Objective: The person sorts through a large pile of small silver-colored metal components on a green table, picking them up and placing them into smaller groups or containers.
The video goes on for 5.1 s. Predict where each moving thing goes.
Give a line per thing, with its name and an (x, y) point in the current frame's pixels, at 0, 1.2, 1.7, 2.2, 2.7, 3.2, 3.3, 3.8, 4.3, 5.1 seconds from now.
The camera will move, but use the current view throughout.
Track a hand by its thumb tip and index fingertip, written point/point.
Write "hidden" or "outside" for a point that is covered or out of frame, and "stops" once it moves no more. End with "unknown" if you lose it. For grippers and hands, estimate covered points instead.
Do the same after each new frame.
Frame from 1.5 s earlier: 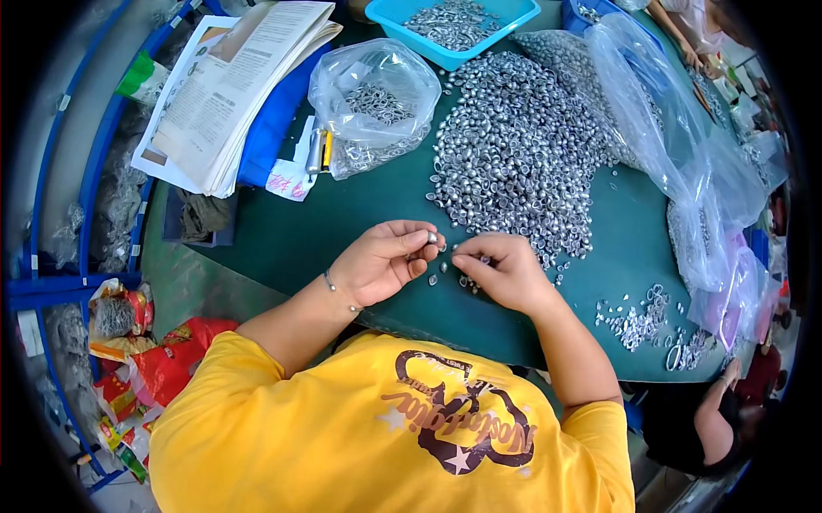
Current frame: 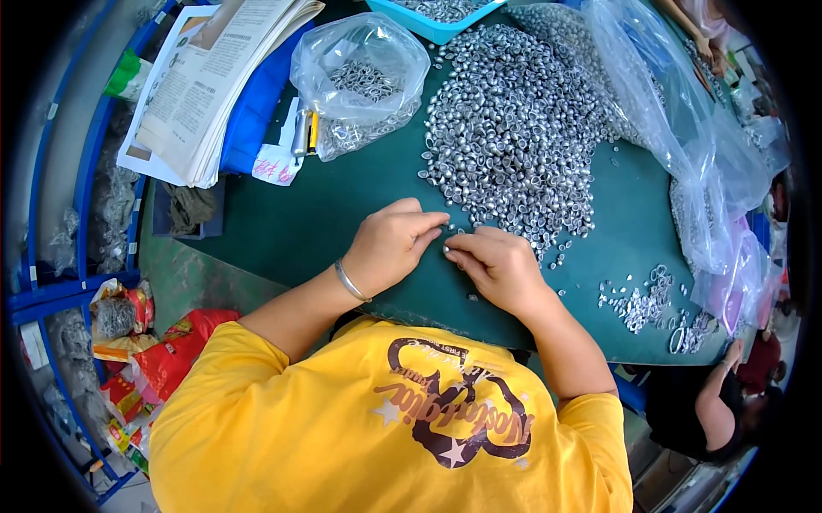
handful of silver metal caps: hidden hidden (438, 245) (433, 253) (446, 237) (458, 224) (460, 221) (438, 213) (413, 204) (462, 195)
handful of silver metal caps: (448, 250) (545, 265) (493, 248) (516, 245) (527, 239) (538, 234) (513, 233) (557, 266) hidden hidden
left hand: (435, 231)/(445, 216) (457, 265)/(456, 258) (462, 254)/(466, 252) (447, 235)/(448, 238) (487, 211)/(484, 208) (479, 221)/(477, 216) (493, 230)/(491, 227) (474, 230)/(473, 228) (433, 178)/(428, 192) (455, 194)/(460, 194)
right hand: (453, 253)/(452, 243) (532, 265)/(528, 264) (499, 251)/(497, 237) (521, 236)/(513, 248) (520, 218)/(524, 217) (521, 228)/(524, 223) (518, 239)/(518, 232) (574, 246)/(559, 251) (496, 219)/(499, 216) (471, 233)/(481, 234)

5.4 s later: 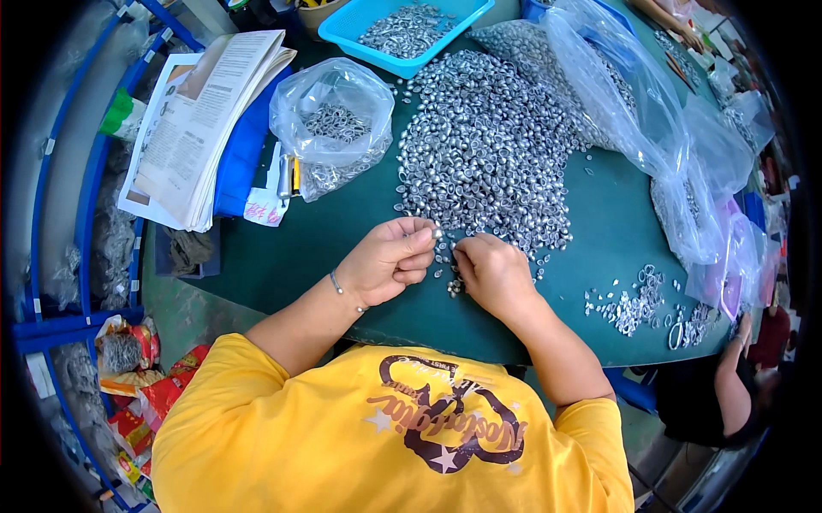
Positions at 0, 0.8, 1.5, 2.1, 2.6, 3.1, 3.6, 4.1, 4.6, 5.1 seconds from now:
handful of silver metal caps: (437, 233) (418, 229) (402, 224) (412, 243) (367, 238) (385, 233) (402, 228) (450, 229) (435, 244) (440, 253)
handful of silver metal caps: hidden (472, 251) (468, 242) (465, 234) (448, 225) (436, 228) (535, 252) (512, 243) (490, 233) hidden
left hand: (425, 231)/(433, 232) (422, 232)/(426, 228) (393, 216)/(404, 217) (404, 232)/(416, 227) (370, 210)/(385, 214) (417, 222)/(420, 215) (430, 231)/(426, 232) (437, 225)/(448, 230) (452, 226)/(461, 225) (466, 233)/(473, 235)
right hand: (459, 254)/(467, 258) (473, 246)/(469, 248) (437, 238)/(440, 234) (473, 224)/(467, 234) (448, 224)/(448, 229) (442, 232)/(443, 227) (549, 232)/(529, 234) (492, 191)/(493, 190) (501, 227)/(492, 235) (484, 233)/(479, 246)

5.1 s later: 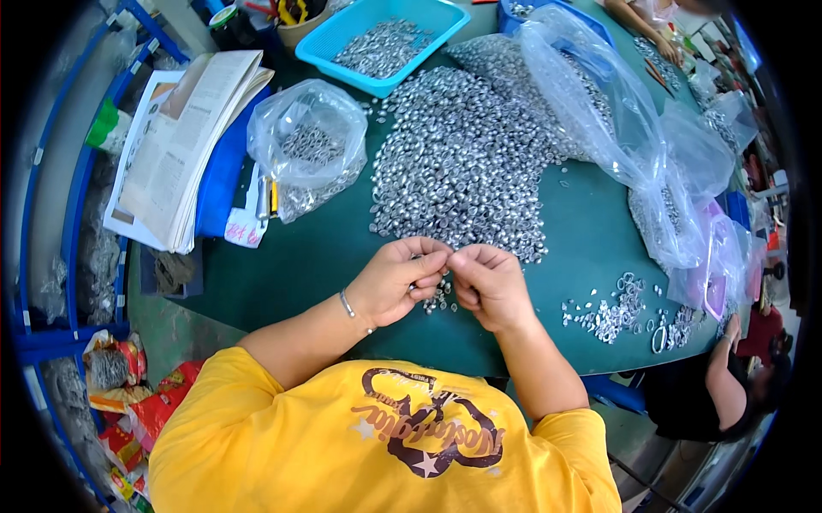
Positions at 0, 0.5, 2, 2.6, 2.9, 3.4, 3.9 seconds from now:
small silver metal cap: hidden hidden hidden hidden (408, 271) (423, 279) (423, 281)
left hand: (438, 252)/(445, 253) (496, 290)/(495, 287) (404, 293)/(418, 274) (415, 267)/(418, 261) (405, 277)/(410, 266) (418, 285)/(421, 277) (415, 283)/(419, 273)
right hand: (456, 252)/(451, 264) (465, 256)/(450, 246) (456, 310)/(448, 290) (452, 283)/(441, 264) (443, 277)/(432, 267) (452, 282)/(441, 274) (466, 275)/(452, 278)

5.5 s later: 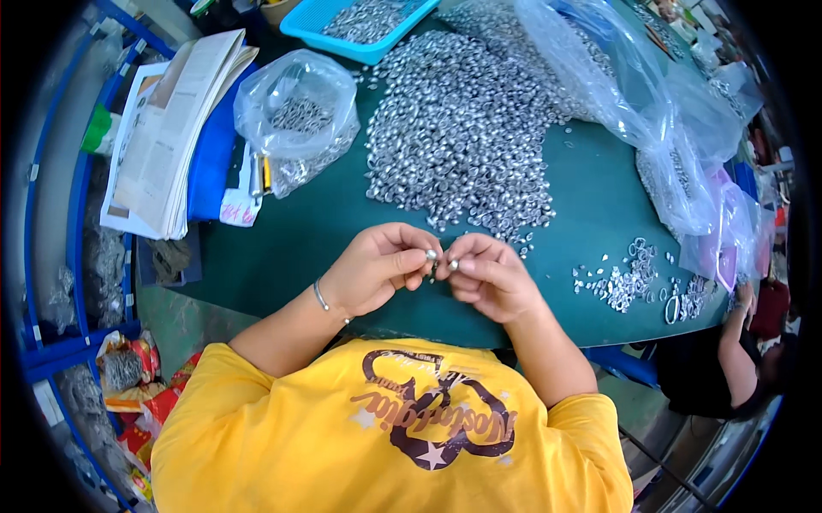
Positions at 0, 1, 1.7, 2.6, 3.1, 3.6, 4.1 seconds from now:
left hand: (424, 255)/(428, 254) (416, 205)/(423, 197) (441, 232)/(445, 216) (322, 126)/(324, 120) (428, 224)/(434, 210) (435, 233)/(446, 223) (450, 237)/(459, 235)
right hand: (465, 258)/(450, 255) (581, 106)/(576, 84) (483, 257)/(481, 243) (525, 208)/(519, 198) (504, 230)/(502, 224) (501, 234)/(499, 229) (499, 233)/(503, 231)

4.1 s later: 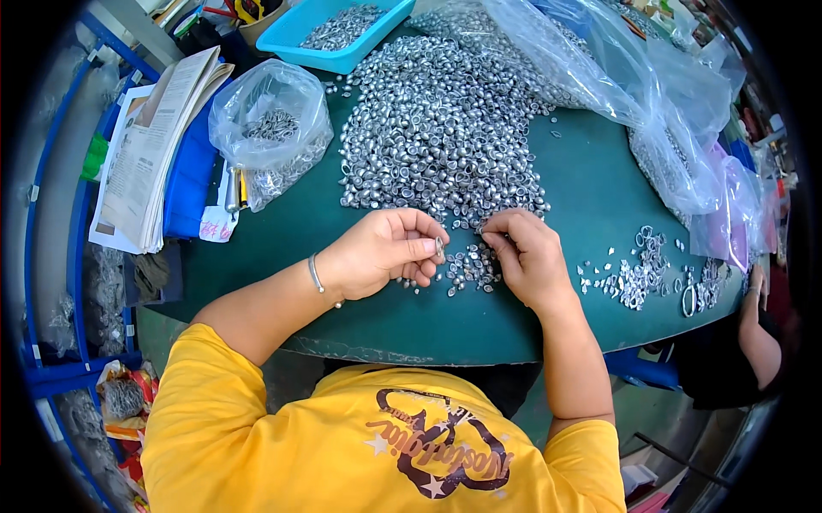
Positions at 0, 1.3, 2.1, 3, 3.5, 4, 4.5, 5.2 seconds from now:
small silver metal cap: hidden hidden hidden (448, 275) (446, 263) (439, 249) (402, 216) (347, 168)
small silver metal cap: hidden hidden hidden hidden (477, 243) (472, 228) (480, 225) (491, 222)
left hand: (433, 241)/(444, 240) (261, 123)/(262, 113) (430, 282)/(439, 270) (438, 270)/(448, 261) (440, 271)/(444, 234) (433, 251)/(436, 240) (433, 250)/(437, 243) (341, 176)/(331, 151)
right hand: (490, 235)/(493, 231) (567, 208)/(570, 205) (496, 266)/(493, 259) (507, 206)/(494, 191) (477, 239)/(471, 230) (481, 225)/(479, 217) (482, 239)/(479, 233) (493, 219)/(488, 209)

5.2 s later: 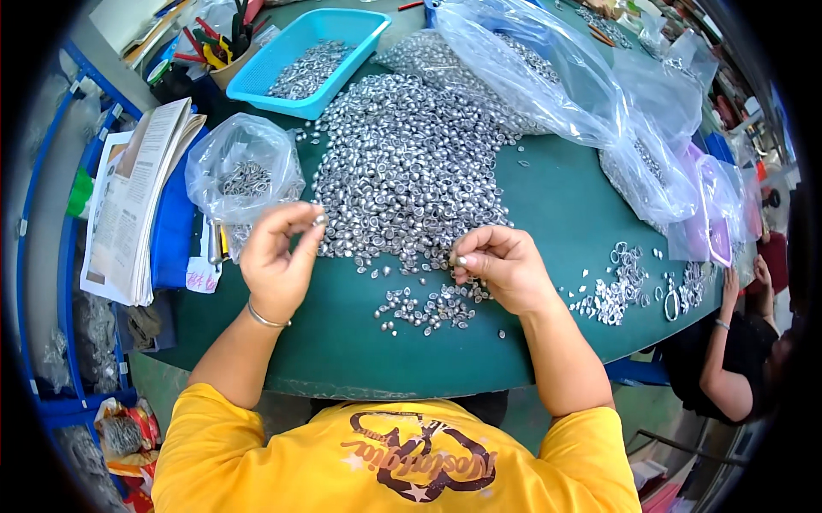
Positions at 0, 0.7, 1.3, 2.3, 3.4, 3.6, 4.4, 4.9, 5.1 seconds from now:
left hand: (314, 227)/(302, 205) (347, 247)/(348, 245) (338, 223)/(339, 221) (429, 119)/(446, 80) (403, 263)/(407, 256) (408, 266)/(413, 258) (331, 95)/(333, 93) (385, 301)/(388, 286) (386, 301)/(390, 290)
right hand: (463, 258)/(457, 249) (442, 241)/(437, 228) (444, 220)/(443, 215) (445, 206)/(449, 200) (472, 235)/(487, 194) (477, 238)/(491, 196) (520, 206)/(520, 193) (520, 195)/(516, 187) (520, 197)/(517, 188)

